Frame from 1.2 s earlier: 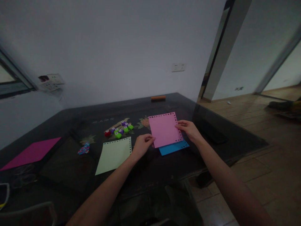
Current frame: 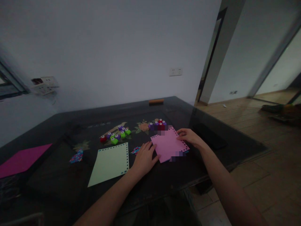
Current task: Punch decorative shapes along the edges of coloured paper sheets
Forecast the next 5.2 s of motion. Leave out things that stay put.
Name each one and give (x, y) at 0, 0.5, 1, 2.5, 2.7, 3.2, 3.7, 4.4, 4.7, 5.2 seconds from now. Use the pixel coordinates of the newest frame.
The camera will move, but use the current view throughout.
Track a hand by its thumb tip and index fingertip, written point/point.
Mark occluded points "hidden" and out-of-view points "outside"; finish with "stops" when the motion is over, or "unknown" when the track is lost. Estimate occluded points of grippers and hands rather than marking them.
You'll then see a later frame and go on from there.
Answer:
left hand: (160, 156)/(156, 145) (160, 156)/(157, 145) (160, 155)/(157, 145) (102, 146)/(105, 144) (104, 151)/(106, 145) (109, 161)/(108, 147) (108, 162)/(108, 148) (103, 151)/(102, 148) (105, 158)/(105, 155) (102, 159)/(102, 159)
right hand: (177, 139)/(176, 134) (178, 137)/(178, 133) (179, 139)/(177, 134) (163, 128)/(162, 129) (137, 134)/(135, 134) (124, 152)/(126, 144) (124, 153)/(125, 143) (125, 153)/(126, 143) (124, 152)/(126, 144) (124, 147)/(127, 145)

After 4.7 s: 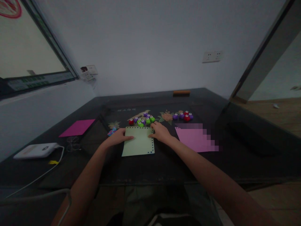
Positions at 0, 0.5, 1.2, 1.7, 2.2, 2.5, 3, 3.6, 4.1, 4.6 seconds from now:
pale green paper sheet: (139, 141) (138, 137) (141, 125) (140, 126) (140, 126) (139, 126) (123, 114) stops
left hand: (134, 137)/(134, 135) (132, 137)/(131, 138) (136, 137)/(135, 140) (137, 140)/(138, 135) (136, 140)/(138, 134) (136, 140)/(138, 133) (129, 128)/(129, 126) (127, 125)/(127, 122) stops
right hand: (149, 136)/(151, 129) (150, 132)/(152, 131) (152, 120)/(155, 122) (151, 121)/(154, 122) (151, 121)/(153, 123) (152, 120)/(153, 122) (154, 118)/(154, 121) (151, 120)/(152, 123) (140, 125)/(142, 123) (139, 127)/(141, 121)

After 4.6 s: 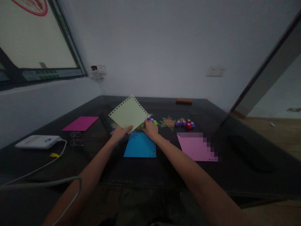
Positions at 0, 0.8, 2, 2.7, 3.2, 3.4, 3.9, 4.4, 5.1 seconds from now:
pale green paper sheet: (129, 114) (142, 114) (156, 118) (159, 120) stops
green owl-shaped craft punch: (145, 126) (162, 128) (170, 132) (171, 131) (174, 130) stops
left hand: (134, 126)/(133, 125) (147, 126)/(146, 127) (158, 132)/(157, 133) (159, 134)/(159, 137) stops
right hand: (142, 130)/(144, 124) (157, 131)/(156, 127) (168, 134)/(169, 130) (168, 133)/(169, 129) (170, 132)/(171, 129) stops

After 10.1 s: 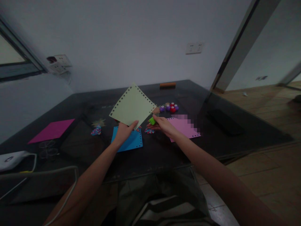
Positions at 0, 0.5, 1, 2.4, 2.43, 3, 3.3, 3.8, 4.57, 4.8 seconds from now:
pale green paper sheet: (133, 107) (133, 107) (134, 107) (135, 108) (135, 108) (137, 110) (142, 112) (152, 120) (177, 114) (184, 122)
green owl-shaped craft punch: (152, 121) (150, 126) (150, 125) (166, 107) stops
left hand: (138, 122)/(137, 124) (138, 122)/(138, 124) (138, 122)/(138, 124) (139, 123)/(139, 125) (139, 123)/(139, 125) (140, 124)/(140, 125) (142, 125)/(142, 129) (144, 127)/(143, 132) (151, 129)/(153, 131) (162, 133)/(165, 128)
right hand: (152, 115)/(149, 123) (147, 121)/(149, 128) (147, 123)/(147, 125) (166, 107)/(165, 106) (166, 107)/(165, 106) (164, 107)/(165, 104) (165, 104)/(164, 106) (162, 116)/(165, 116) (184, 108)/(184, 106) (190, 117)/(190, 114)

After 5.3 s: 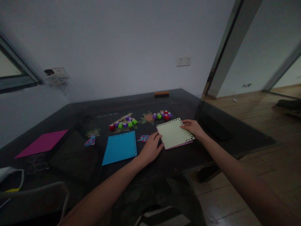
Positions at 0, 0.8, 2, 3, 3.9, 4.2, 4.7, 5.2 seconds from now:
blue paper sheet: (120, 148) (120, 148) (120, 148) (120, 147) (120, 147) (120, 147) (120, 147) (119, 141)
left hand: (163, 144)/(163, 136) (164, 145)/(163, 136) (164, 144)/(163, 135) (118, 145)/(117, 133) (118, 145)/(117, 134) (117, 144)/(116, 136) (114, 144)/(113, 143) (112, 137)/(112, 137)
right hand: (180, 127)/(181, 123) (180, 127)/(180, 123) (183, 127)/(182, 125) (131, 138)/(132, 132) (130, 141)/(131, 132) (130, 141)/(131, 130) (131, 141)/(131, 131) (129, 134)/(129, 125)

